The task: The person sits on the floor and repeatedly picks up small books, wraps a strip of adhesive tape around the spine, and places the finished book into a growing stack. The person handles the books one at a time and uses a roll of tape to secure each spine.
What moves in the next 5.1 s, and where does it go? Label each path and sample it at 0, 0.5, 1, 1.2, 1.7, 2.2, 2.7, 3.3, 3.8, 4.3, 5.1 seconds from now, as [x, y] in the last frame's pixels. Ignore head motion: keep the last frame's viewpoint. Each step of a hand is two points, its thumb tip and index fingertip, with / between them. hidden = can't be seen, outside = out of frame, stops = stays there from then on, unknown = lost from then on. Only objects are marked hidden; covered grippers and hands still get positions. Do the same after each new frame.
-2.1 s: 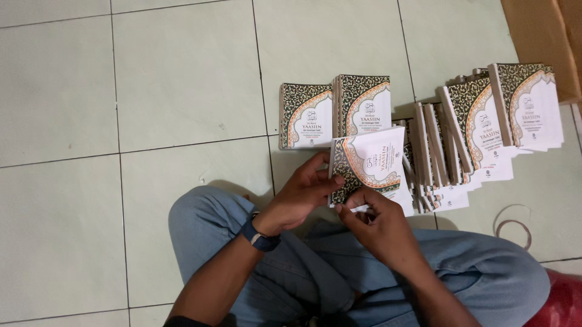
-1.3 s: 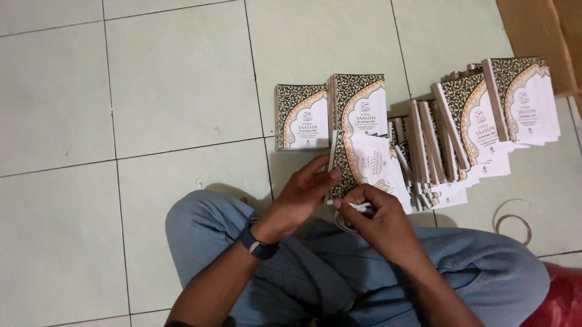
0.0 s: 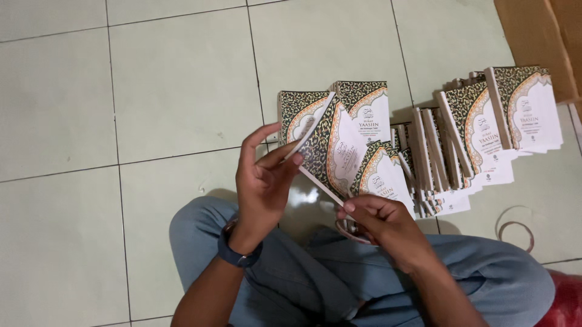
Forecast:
roll of thin white tape: [356, 230] [350, 224] [353, 228] [353, 228] [353, 228] [350, 225] [348, 221] [367, 291] [398, 326] [403, 241] [461, 190]
small patterned Yaasiin booklet: [333, 148] [330, 145] [327, 147] [328, 147] [328, 147] [327, 146] [329, 147] [341, 222] [377, 248] [362, 171] [421, 196]
left hand: [299, 160]/[280, 129] [286, 155]/[262, 123] [285, 154]/[264, 125] [286, 154]/[265, 125] [283, 153]/[261, 123] [284, 150]/[262, 122] [270, 144]/[256, 120] [313, 222]/[294, 174] [391, 308]/[346, 234] [389, 226]/[339, 160] [365, 209]/[348, 215]
right hand: [347, 207]/[341, 212] [341, 201]/[343, 216] [339, 202]/[347, 218] [338, 201]/[348, 220] [337, 204]/[344, 217] [337, 200]/[345, 215] [347, 198]/[350, 202] [358, 259]/[360, 267] [392, 301]/[388, 288] [389, 226]/[386, 221] [459, 179]/[456, 178]

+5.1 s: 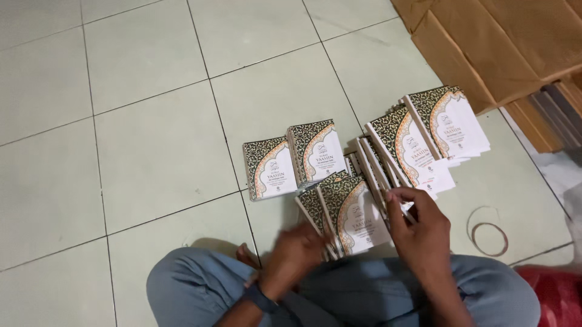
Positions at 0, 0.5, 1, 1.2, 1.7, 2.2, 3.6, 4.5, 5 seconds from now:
roll of thin white tape: [397, 207] [394, 213] [374, 217] [375, 218] [371, 217] [367, 220] [338, 245] [340, 247] [342, 243]
small patterned Yaasiin booklet: [270, 167] [267, 167] [253, 167] [259, 168] [272, 168] [267, 163] [342, 197] stops
left hand: [329, 239]/[316, 248] [259, 166]/[253, 160] [243, 169]/[229, 159] [241, 168]/[229, 157] [269, 174]/[245, 153] [249, 155]/[247, 146] [316, 213]/[325, 206] [318, 218]/[321, 219] [319, 225]/[319, 197]
right hand: [391, 198]/[390, 197] [382, 205]/[379, 202] [366, 213]/[364, 204] [367, 213]/[364, 205] [362, 213]/[360, 205] [358, 215]/[350, 206] [327, 243]/[322, 241] [327, 245]/[326, 242] [328, 237]/[326, 237]

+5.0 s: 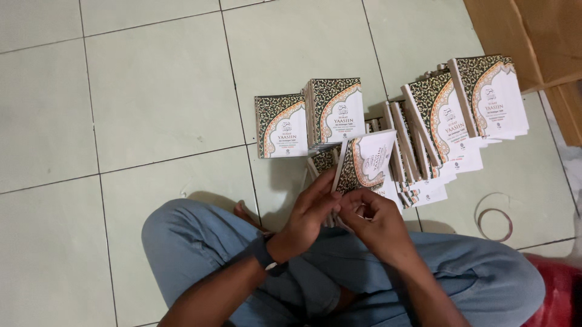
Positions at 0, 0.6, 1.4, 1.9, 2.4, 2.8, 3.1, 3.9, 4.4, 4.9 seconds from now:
roll of thin white tape: [356, 213] [354, 226] [363, 237] [364, 237] [363, 233] [365, 232] [363, 232] [344, 222] stops
small patterned Yaasiin booklet: [365, 163] [364, 159] [311, 135] [318, 140] [321, 143] [335, 144] [334, 144] [316, 141] [316, 145] [325, 142]
left hand: [337, 191]/[340, 161] [326, 187]/[327, 149] [270, 160]/[263, 125] [269, 162]/[263, 131] [272, 167]/[266, 138] [280, 171]/[274, 147] [279, 170]/[272, 149] [254, 155]/[240, 136] [285, 164]/[263, 119] [319, 185]/[321, 166]
right hand: [342, 204]/[340, 204] [350, 207]/[342, 187] [353, 209]/[350, 209] [355, 204]/[356, 214] [352, 194]/[350, 195] [358, 194]/[352, 192] [357, 195]/[352, 192] [344, 201]/[341, 196] [350, 202]/[350, 200] [351, 202]/[353, 202]

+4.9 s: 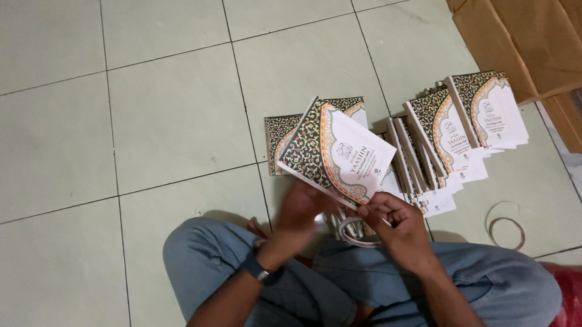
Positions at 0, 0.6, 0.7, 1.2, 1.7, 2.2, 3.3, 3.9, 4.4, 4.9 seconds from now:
roll of thin white tape: [361, 232] [369, 232] [369, 230] [429, 198] [435, 203] [427, 196] [368, 218] [365, 233] [364, 228] [363, 233]
small patterned Yaasiin booklet: [337, 155] [341, 160] [343, 161] [360, 161] [426, 202] stops
small patterned Yaasiin booklet: [279, 133] [279, 133] [279, 133] [279, 133] [279, 133] [290, 141] [369, 175] [368, 165] [383, 185] [382, 188]
left hand: [332, 196]/[332, 178] [355, 207]/[342, 191] [352, 206]/[337, 185] [353, 206]/[337, 168] [323, 182]/[332, 182] [274, 142]/[266, 137] [326, 179]/[329, 187] [335, 154]/[326, 157] [345, 180]/[348, 170] [340, 194]/[345, 184]
right hand: [362, 213]/[364, 213] [361, 209]/[360, 207] [360, 211]/[357, 207] [434, 181]/[435, 177] [447, 179]/[445, 175] [422, 184]/[415, 176] [354, 212]/[356, 207] [349, 212]/[347, 210] [353, 214]/[349, 209] [346, 226]/[346, 221]

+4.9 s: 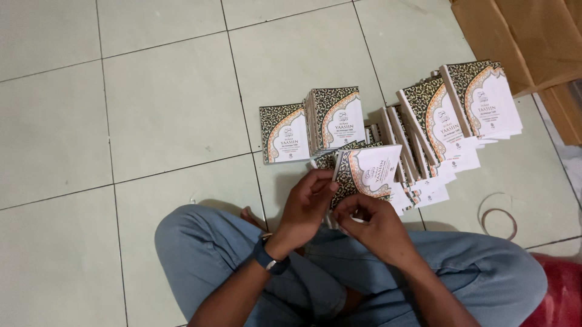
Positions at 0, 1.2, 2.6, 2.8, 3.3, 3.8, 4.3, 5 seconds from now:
small patterned Yaasiin booklet: [366, 173] [371, 162] [364, 160] [331, 148] stops
left hand: [331, 182]/[336, 173] [333, 191]/[335, 176] [323, 181]/[328, 153] [300, 168]/[301, 142] [287, 165]/[291, 140] [283, 165]/[288, 139] [284, 167]/[289, 142] [276, 164]/[280, 140]
right hand: [337, 215]/[336, 210] [336, 213]/[360, 202] [347, 200]/[358, 199] [353, 201]/[350, 202] [344, 201]/[345, 208] [343, 198]/[353, 199] [342, 196]/[354, 198] [336, 198]/[347, 198]

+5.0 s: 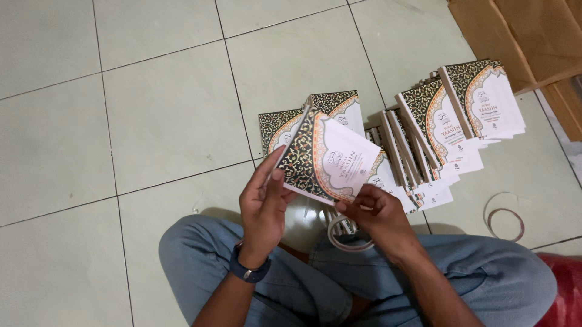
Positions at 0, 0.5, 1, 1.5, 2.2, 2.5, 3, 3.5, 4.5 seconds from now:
roll of thin white tape: [351, 233] [347, 232] [350, 225] [361, 227] [364, 228] [368, 212] [432, 191] [422, 189] [372, 258]
small patterned Yaasiin booklet: [328, 157] [319, 159] [322, 151] [307, 150] [315, 156] [314, 158] [359, 186] [380, 193] hidden
small patterned Yaasiin booklet: [277, 131] [277, 131] [277, 131] [277, 131] [277, 131] [277, 131] [277, 131] [283, 136] [335, 229]
left hand: [274, 174]/[278, 148] [262, 168]/[265, 145] [342, 200]/[323, 168] [335, 190]/[321, 171] [340, 192]/[323, 172] [345, 194]/[321, 168] [365, 230]/[359, 203] [279, 135]/[251, 131] [309, 206]/[300, 179]
right hand: [337, 205]/[348, 204] [336, 213]/[339, 212] [346, 212]/[349, 211] [352, 206]/[347, 198] [353, 206]/[350, 199] [348, 207]/[350, 198] [434, 170]/[436, 169] [417, 175]/[417, 175] [351, 252]/[367, 199]

